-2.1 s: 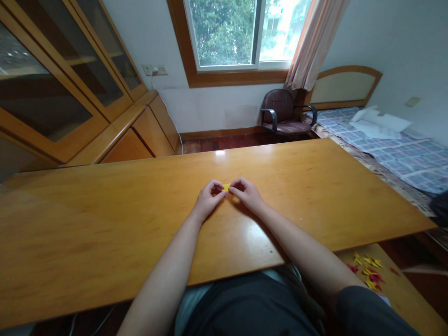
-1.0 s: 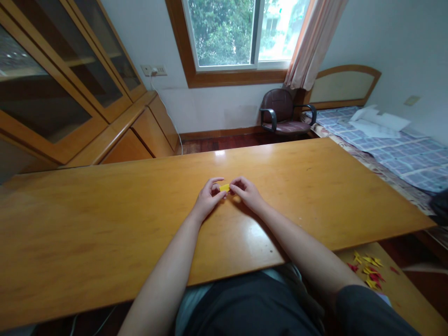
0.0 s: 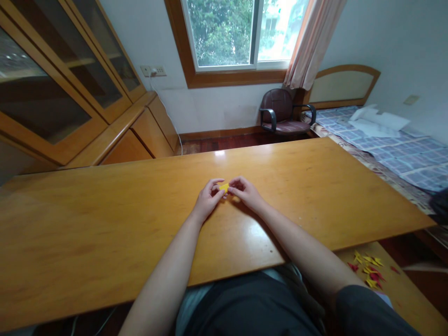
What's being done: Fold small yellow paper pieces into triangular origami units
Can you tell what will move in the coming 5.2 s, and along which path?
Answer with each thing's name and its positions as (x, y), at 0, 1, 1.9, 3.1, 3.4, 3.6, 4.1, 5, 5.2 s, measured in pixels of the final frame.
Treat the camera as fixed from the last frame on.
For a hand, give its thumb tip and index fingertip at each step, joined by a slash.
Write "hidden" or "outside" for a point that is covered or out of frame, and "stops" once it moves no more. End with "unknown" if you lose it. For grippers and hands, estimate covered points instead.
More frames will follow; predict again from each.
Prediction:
left hand: (225, 191)/(224, 182) (228, 194)/(226, 182) (227, 194)/(226, 179) (228, 195)/(227, 181) (228, 195)/(227, 182) (228, 195)/(227, 182) (230, 196)/(227, 181) (230, 193)/(227, 182) (230, 192)/(230, 194)

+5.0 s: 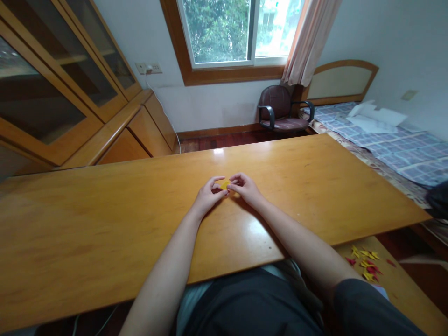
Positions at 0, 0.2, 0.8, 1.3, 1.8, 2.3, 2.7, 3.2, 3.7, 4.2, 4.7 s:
left hand: (228, 191)/(225, 180) (228, 190)/(229, 192) (224, 187)/(222, 186) (225, 188)/(224, 189) (223, 187)/(224, 189) (225, 187)/(224, 189) (224, 186)/(225, 189) (226, 188)/(224, 191) (227, 189)/(224, 192) (221, 185)/(220, 188) (226, 188)/(225, 192)

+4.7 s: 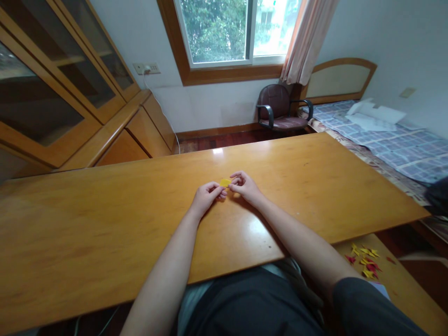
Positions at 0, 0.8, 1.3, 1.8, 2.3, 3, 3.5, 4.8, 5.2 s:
right hand: (228, 186)/(232, 178) (226, 189)/(229, 177) (229, 187)/(230, 175) (228, 185)/(229, 185) (231, 185)/(230, 184) (229, 186)/(228, 179) (230, 186)/(230, 177) (229, 186)/(229, 184) (227, 187)/(227, 187)

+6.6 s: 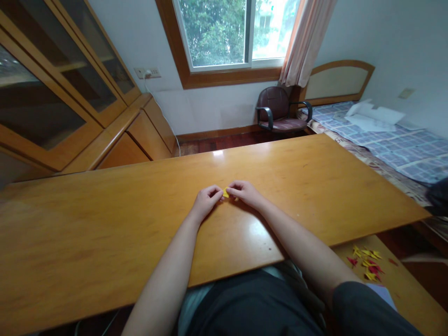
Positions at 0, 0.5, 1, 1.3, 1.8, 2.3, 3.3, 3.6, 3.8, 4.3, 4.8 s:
right hand: (227, 190)/(228, 193) (228, 191)/(229, 194) (230, 187)/(233, 191) (228, 189)/(228, 188) (227, 192)/(226, 185) (228, 191)/(230, 184) stops

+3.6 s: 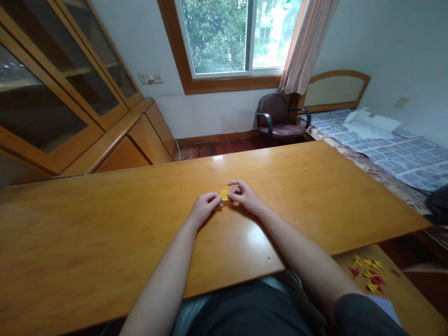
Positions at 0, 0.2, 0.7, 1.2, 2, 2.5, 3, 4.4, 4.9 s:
right hand: (228, 195)/(229, 187) (229, 194)/(228, 188) (228, 194)/(229, 189) (228, 195)/(230, 190) (228, 195)/(230, 193) (227, 197)/(227, 193) (227, 199)/(227, 196) (227, 201)/(226, 199) (226, 202)/(226, 200)

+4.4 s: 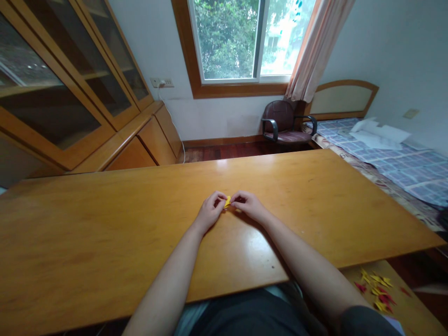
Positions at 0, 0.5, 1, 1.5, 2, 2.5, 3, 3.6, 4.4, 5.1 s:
left hand: (226, 201)/(227, 201) (227, 203)/(225, 202) (226, 202)/(226, 192) (226, 200)/(225, 193) (226, 199)/(226, 195) (226, 200)/(225, 196) (226, 201)/(225, 197) (225, 202)/(226, 197) stops

